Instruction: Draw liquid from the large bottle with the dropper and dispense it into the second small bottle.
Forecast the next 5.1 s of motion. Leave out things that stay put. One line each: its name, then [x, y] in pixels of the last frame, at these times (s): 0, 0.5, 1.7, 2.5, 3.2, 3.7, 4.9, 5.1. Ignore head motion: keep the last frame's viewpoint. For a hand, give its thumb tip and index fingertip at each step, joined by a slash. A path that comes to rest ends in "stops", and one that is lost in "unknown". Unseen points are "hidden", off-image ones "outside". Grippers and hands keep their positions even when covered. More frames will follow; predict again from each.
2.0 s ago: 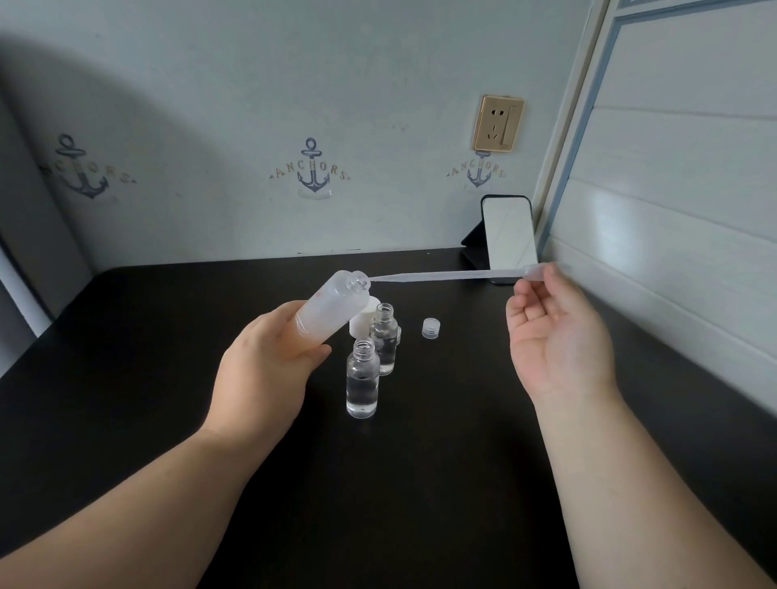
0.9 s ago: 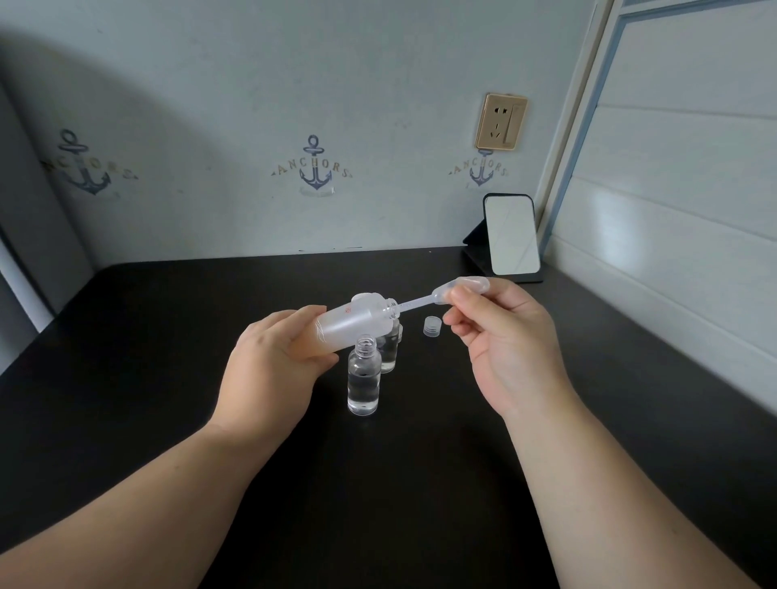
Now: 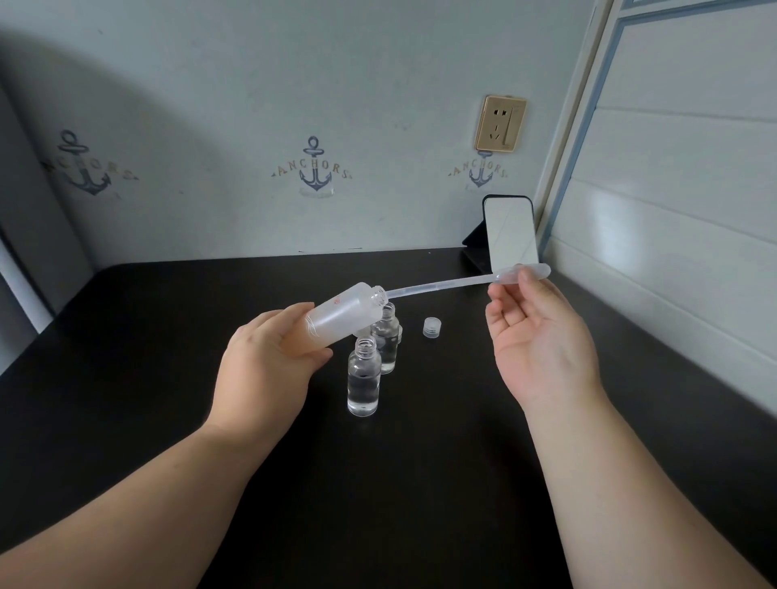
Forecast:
large frosted orange bottle: [330, 323] [337, 330] [331, 324] [306, 309] stops
plastic dropper: [455, 283] [431, 297] [445, 287] [469, 287] [471, 303] stops
left hand: [322, 347]/[310, 301] [326, 353]/[318, 305] [321, 349]/[308, 300] [327, 330]/[298, 301] [294, 342]/[296, 315] [386, 396]/[375, 364] stops
right hand: [514, 273]/[513, 274] [483, 282]/[482, 281] [503, 278]/[496, 277] [531, 273]/[534, 274] [532, 276]/[534, 279] [531, 272]/[530, 280] [524, 270]/[530, 272] [524, 272]/[529, 271]

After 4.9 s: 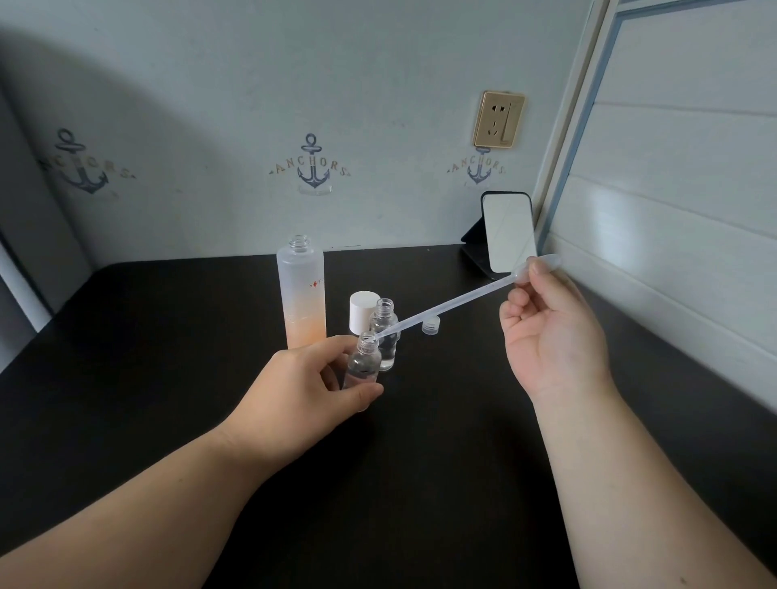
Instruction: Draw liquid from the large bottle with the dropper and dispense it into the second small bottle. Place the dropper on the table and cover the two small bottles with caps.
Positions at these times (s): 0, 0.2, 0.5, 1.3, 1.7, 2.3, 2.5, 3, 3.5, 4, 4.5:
plastic dropper: [465, 299] [465, 299] [467, 303] [458, 300] [465, 291] [462, 359] [429, 409] [375, 469] [379, 472] [385, 489] [385, 489]
small clear bottle: [362, 372] [362, 371] [362, 373] [358, 368] [353, 350] stops
left hand: [379, 390]/[372, 367] [379, 390]/[374, 366] [380, 392]/[379, 367] [377, 385]/[375, 367] [372, 364]/[350, 351] [335, 377]/[326, 353] [307, 368]/[315, 354] [311, 367]/[319, 359] [324, 370]/[324, 351] [368, 349]/[340, 369] [370, 343]/[351, 329]
right hand: [523, 266]/[528, 267] [523, 268]/[528, 266] [524, 271]/[526, 269] [515, 280]/[517, 275] [517, 286]/[519, 283] [512, 344]/[513, 333] [490, 376]/[494, 351] [464, 432]/[457, 427] [448, 470]/[450, 448] [426, 390]/[431, 368] [427, 338]/[428, 300]

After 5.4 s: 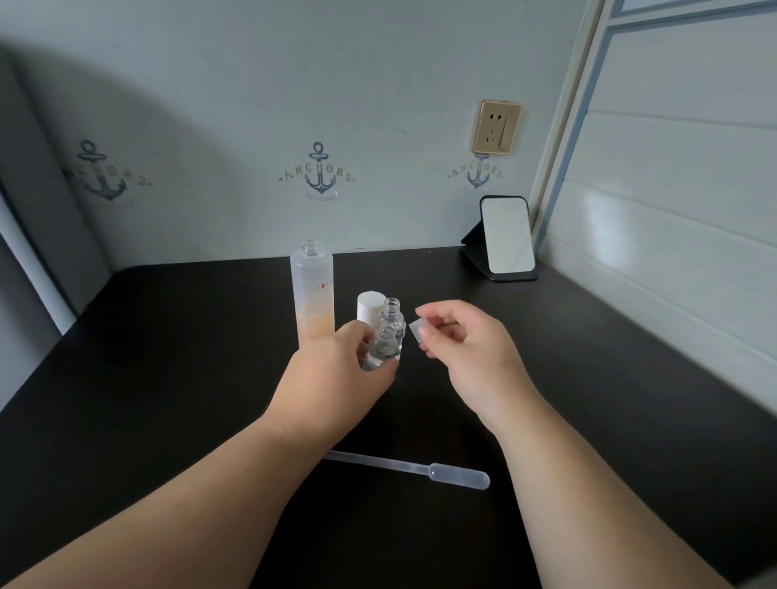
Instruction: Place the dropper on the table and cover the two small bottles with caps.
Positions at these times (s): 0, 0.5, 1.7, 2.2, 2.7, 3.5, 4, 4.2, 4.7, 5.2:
small clear bottle: [380, 349] [392, 358] [396, 357] [396, 357] [398, 357] [402, 357] [444, 328] [447, 324] stops
small translucent cap: [420, 330] [407, 331] [415, 332] [414, 333] [415, 334] [417, 334] [456, 298] [456, 294] stops
left hand: [395, 353]/[376, 338] [407, 363]/[396, 344] [415, 367]/[407, 365] [415, 367]/[409, 360] [417, 367]/[409, 360] [418, 365]/[411, 350] [396, 348]/[382, 338] [395, 350]/[370, 327] [395, 351]/[373, 341] [402, 334]/[380, 319]
right hand: [422, 324]/[415, 308] [411, 332]/[398, 310] [411, 333]/[406, 315] [417, 331]/[408, 318] [414, 334]/[406, 313] [413, 333]/[411, 314] [456, 295]/[451, 276] [459, 289]/[451, 277] [453, 291]/[448, 278] [438, 315]/[426, 297]

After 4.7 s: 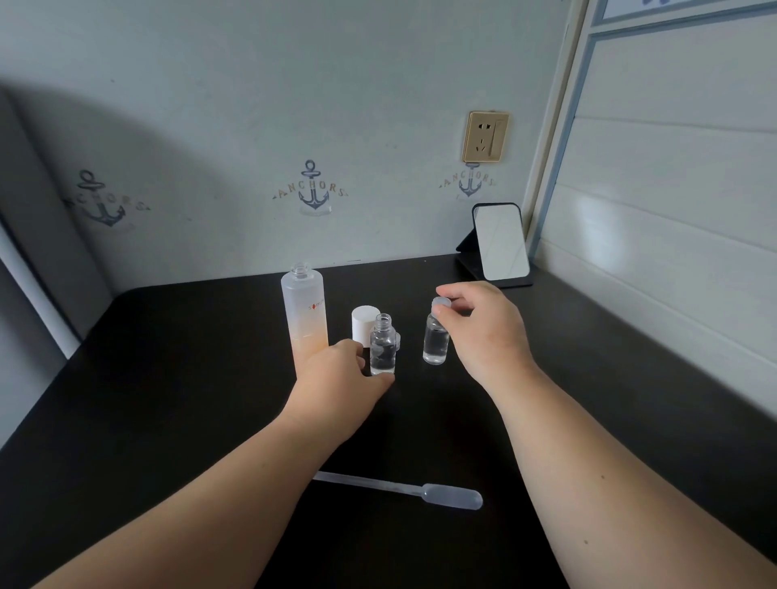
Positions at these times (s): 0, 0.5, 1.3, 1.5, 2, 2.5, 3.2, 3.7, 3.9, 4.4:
small clear bottle: [384, 347] [382, 345] [360, 375] [360, 376] [375, 376] [379, 375] [382, 374] stops
small translucent cap: [396, 341] [396, 341] [401, 363] [400, 369] [394, 335] [393, 345] [398, 347] stops
left hand: [388, 366]/[367, 356] [395, 348]/[374, 333] [382, 378]/[359, 358] [386, 379]/[361, 358] [397, 381]/[373, 354] [403, 384]/[382, 359] [396, 387]/[391, 364] [396, 390]/[388, 366] [397, 392]/[387, 369] [394, 390]/[383, 371]
right hand: [442, 304]/[438, 291] [429, 328]/[417, 310] [407, 360]/[395, 349] [402, 364]/[395, 346] [401, 336]/[390, 315] [405, 342]/[389, 324] [415, 343]/[395, 328] [413, 342]/[397, 322] [406, 339]/[407, 329] [411, 339]/[398, 321]

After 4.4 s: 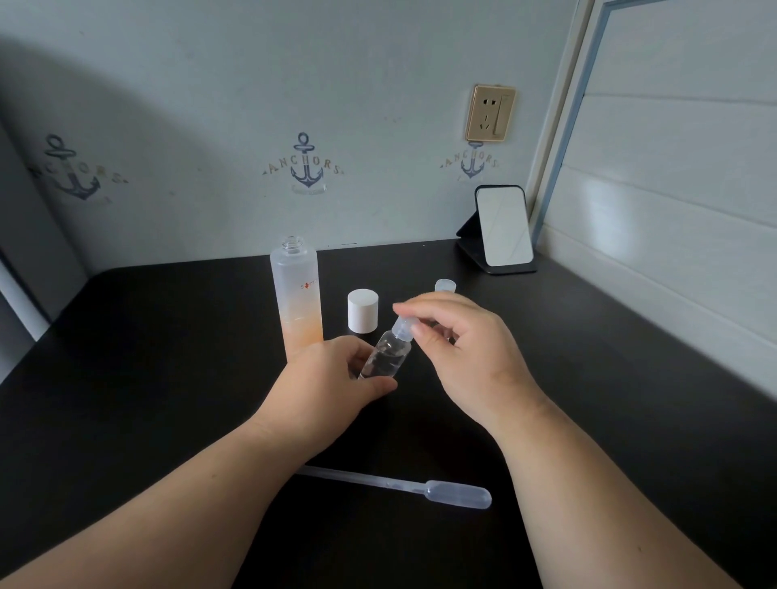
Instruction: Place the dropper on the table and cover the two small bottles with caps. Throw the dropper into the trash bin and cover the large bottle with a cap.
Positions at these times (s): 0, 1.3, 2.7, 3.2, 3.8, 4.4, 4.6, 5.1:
plastic dropper: [393, 483] [393, 483] [393, 483] [366, 468] [365, 427] [371, 391] [382, 379] [621, 336]
small clear bottle: [386, 357] [388, 356] [390, 330] stops
small translucent cap: [404, 328] [408, 327] [391, 295] stops
left hand: [393, 378]/[382, 358] [394, 376]/[383, 356] [373, 350]/[363, 353] [272, 401]/[274, 418] [223, 400]/[242, 425] [242, 385]/[267, 402] [262, 353]/[289, 379] [424, 266]/[452, 287]
right hand: [414, 323]/[399, 303] [407, 325]/[399, 301] [410, 334]/[405, 336] [364, 482]/[373, 454] [381, 436]/[375, 452] [386, 395]/[377, 417] [402, 379]/[394, 406] [661, 348]/[648, 364]

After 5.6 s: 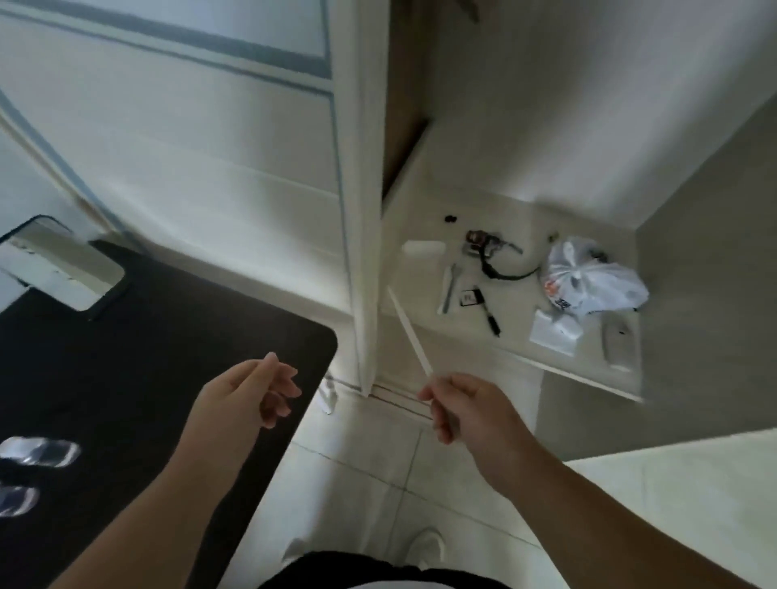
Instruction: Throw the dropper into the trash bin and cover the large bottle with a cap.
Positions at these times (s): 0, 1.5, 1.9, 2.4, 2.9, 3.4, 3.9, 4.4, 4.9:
plastic dropper: [422, 358] outside outside outside outside outside outside outside outside
left hand: [271, 360]/[295, 375] outside outside outside outside outside outside outside outside
right hand: [431, 378]/[417, 401] outside outside outside outside outside outside outside outside

